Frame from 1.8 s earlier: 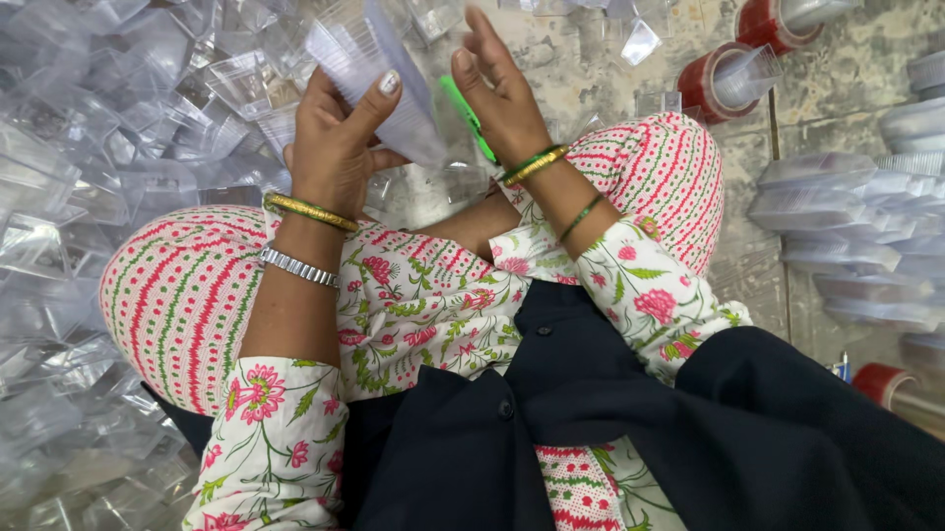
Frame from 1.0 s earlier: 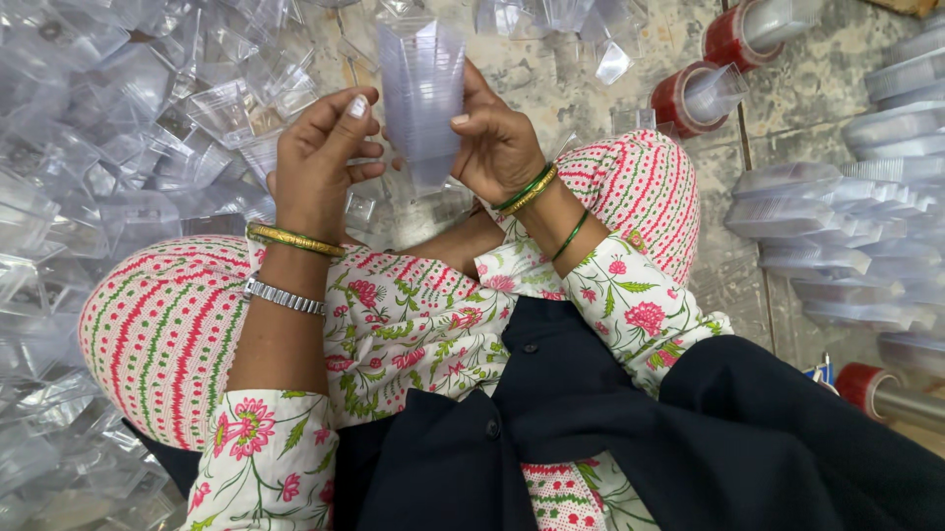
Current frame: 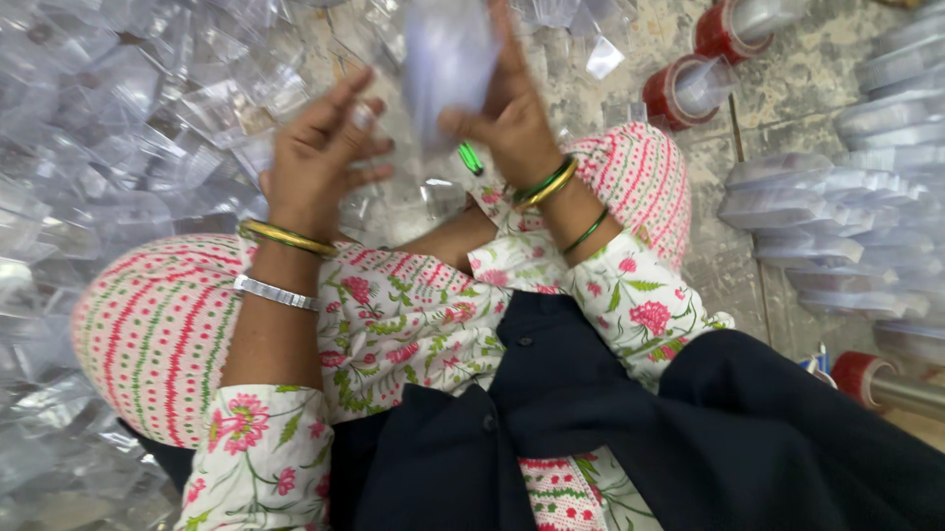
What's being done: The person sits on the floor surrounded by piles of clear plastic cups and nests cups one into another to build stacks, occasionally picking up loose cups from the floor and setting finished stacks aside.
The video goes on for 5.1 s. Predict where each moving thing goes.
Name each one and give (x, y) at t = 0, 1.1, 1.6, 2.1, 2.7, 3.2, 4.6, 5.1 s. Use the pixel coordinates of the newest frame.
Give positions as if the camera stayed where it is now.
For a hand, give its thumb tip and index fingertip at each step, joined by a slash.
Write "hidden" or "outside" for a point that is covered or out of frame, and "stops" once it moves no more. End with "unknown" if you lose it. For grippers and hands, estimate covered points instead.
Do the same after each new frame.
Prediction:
stack of clear plastic cups: hidden hidden hidden hidden (387, 79) (404, 111) (392, 110) (321, 108)
left hand: (367, 121)/(360, 80) (298, 94)/(295, 87) (304, 93)/(304, 89) (303, 103)/(304, 99) (308, 97)/(332, 105) (359, 126)/(368, 114) (368, 147)/(356, 97) (280, 131)/(290, 107)

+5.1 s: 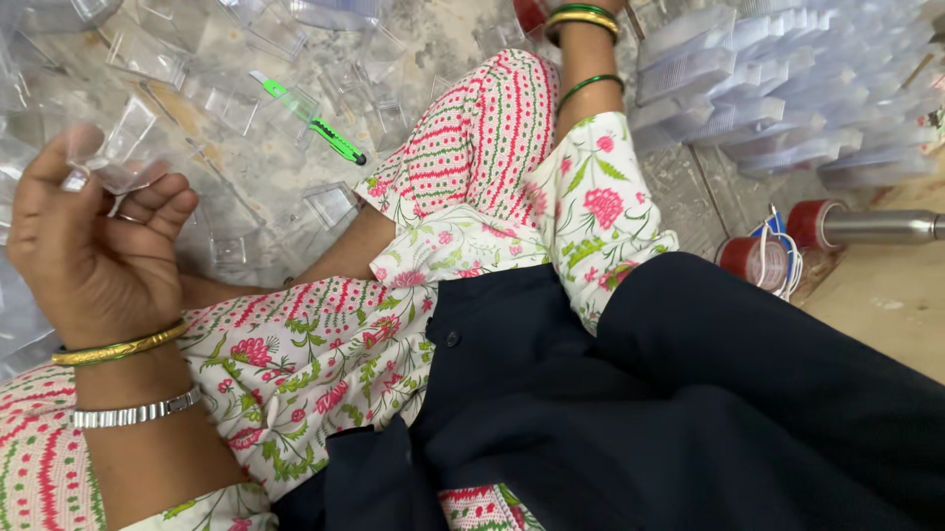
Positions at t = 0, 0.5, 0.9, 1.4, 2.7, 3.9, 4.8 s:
stack of clear plastic cups: (130, 145) (191, 142) (231, 143) (270, 190) (100, 180) (180, 189) (262, 177)
left hand: (89, 190)/(91, 157) (164, 180)/(141, 139) (238, 174)/(207, 137) (265, 199)/(222, 171) (4, 170)/(44, 142) (88, 146)/(160, 142) (249, 180)/(230, 133)

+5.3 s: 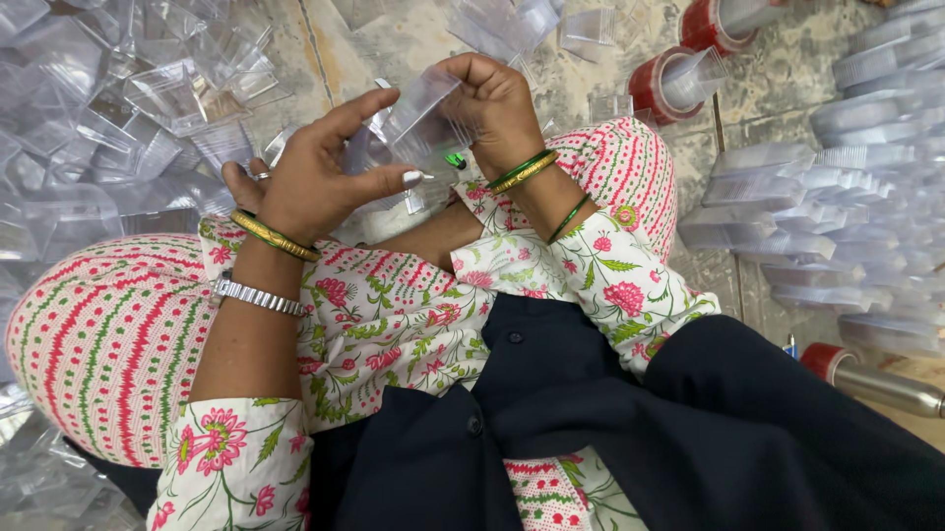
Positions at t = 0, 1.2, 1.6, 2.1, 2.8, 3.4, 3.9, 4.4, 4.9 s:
stack of clear plastic cups: (391, 136) (388, 139) (354, 162) (330, 162) (351, 169) (374, 142) (385, 122) stops
short stack of clear plastic cups: (484, 27) (484, 27) (484, 27) (469, 30) (442, 36) (418, 81) hidden hidden hidden
left hand: (409, 180)/(393, 97) (404, 171)/(386, 114) (367, 131)/(356, 101) (305, 86)/(325, 89) (364, 127)/(357, 119) (392, 144)/(366, 91) (384, 138)/(371, 76) (383, 135)/(373, 82) (382, 135)/(374, 84)
right hand: (439, 95)/(433, 78) (434, 88)/(428, 75) outside unknown

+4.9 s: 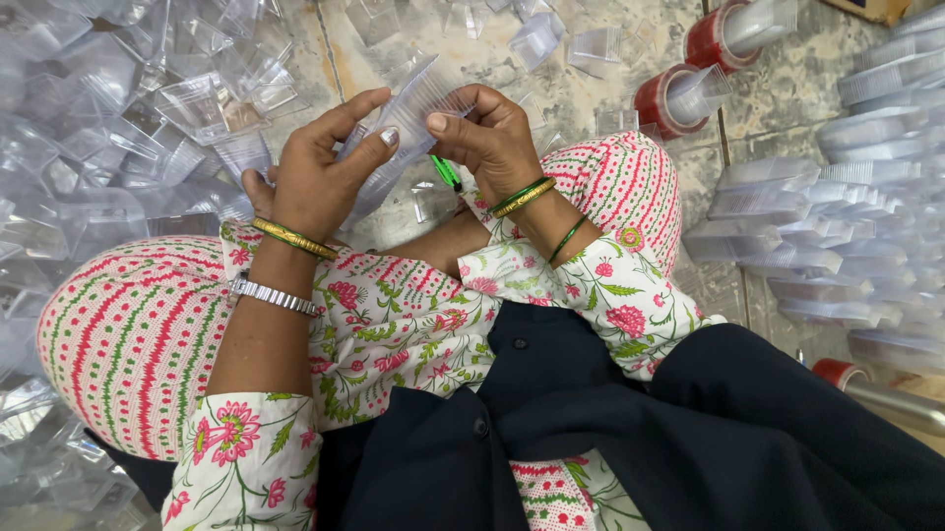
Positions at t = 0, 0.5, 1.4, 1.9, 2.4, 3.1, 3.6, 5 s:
left hand: (393, 144)/(387, 96) (396, 144)/(372, 103) (392, 140)/(383, 93) (392, 139)/(385, 96) (389, 137)/(367, 104) (413, 165)/(380, 106) (403, 152)/(376, 100) (395, 143)/(375, 96)
right hand: (440, 119)/(444, 109) (448, 113)/(445, 108) (439, 115)/(431, 116) (441, 117)/(438, 114) (444, 112)/(436, 111) (449, 104)/(438, 109) (446, 107)/(435, 108) (450, 98)/(424, 119)

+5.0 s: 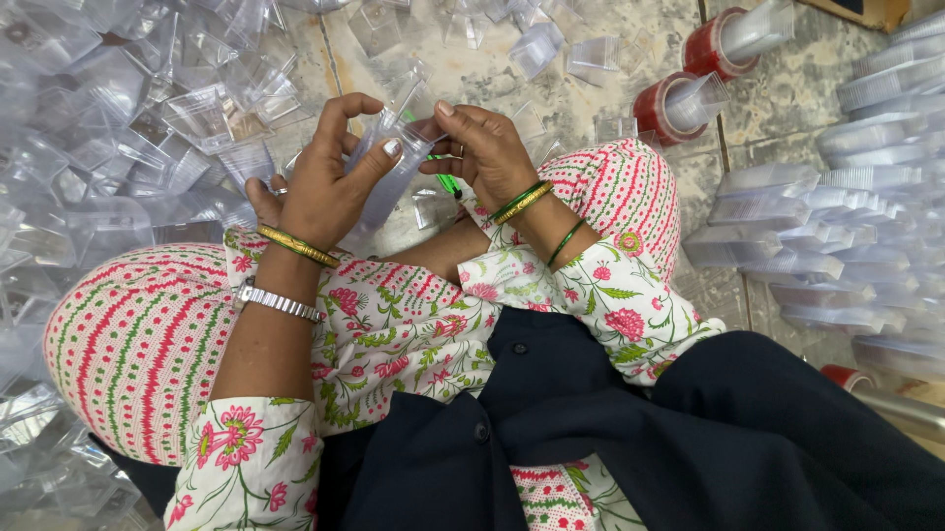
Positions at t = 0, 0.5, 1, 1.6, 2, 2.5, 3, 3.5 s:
stack of clear plastic cups: (390, 155) (391, 158) (387, 162) (371, 182) (369, 170) (375, 168) (406, 148) (414, 148)
left hand: (394, 151)/(375, 106) (399, 155)/(390, 99) (393, 147)/(383, 101) (302, 111)/(360, 91) (302, 116)/(337, 83) (308, 121)/(346, 91) (364, 148)/(328, 100) (382, 148)/(354, 109)
right hand: (448, 107)/(423, 128) (439, 118)/(422, 135) (464, 94)/(452, 117) (416, 231)/(411, 105) (381, 200)/(375, 164) (428, 104)/(435, 97) (423, 157)/(446, 95) (438, 157)/(463, 95)

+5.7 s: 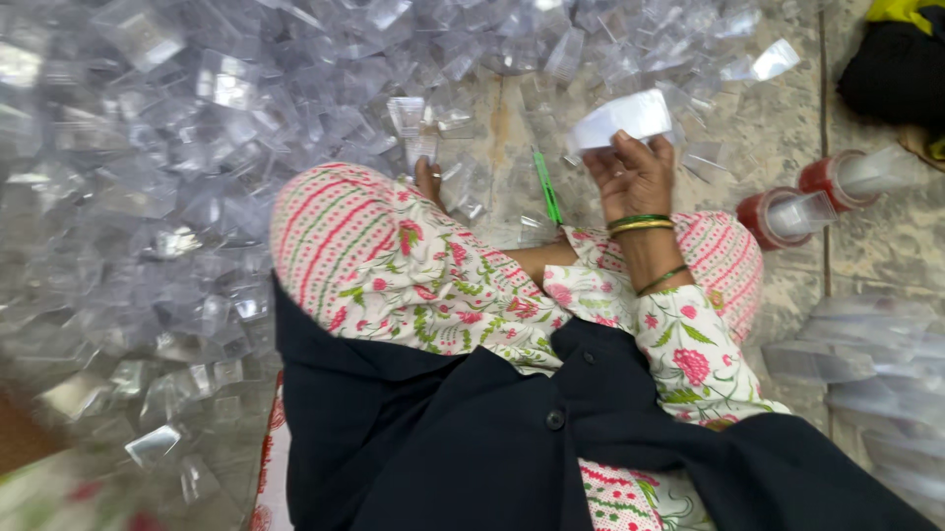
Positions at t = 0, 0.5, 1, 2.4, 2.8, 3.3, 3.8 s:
stack of clear plastic cups: (622, 121) (520, 148) (482, 155) (538, 154) (537, 156) (535, 161) (533, 163)
left hand: (113, 123)/(77, 85) (520, 142)/(518, 110) (452, 128)/(454, 95) (493, 155)/(503, 149) (493, 157)/(498, 148) (493, 164)/(499, 150) (498, 163)/(498, 153)
right hand: (622, 138)/(639, 124) (539, 166)/(563, 120) (542, 133)/(544, 121) (559, 162)/(586, 118) (557, 166)/(583, 122) (555, 166)/(582, 122) (551, 170)/(575, 125)

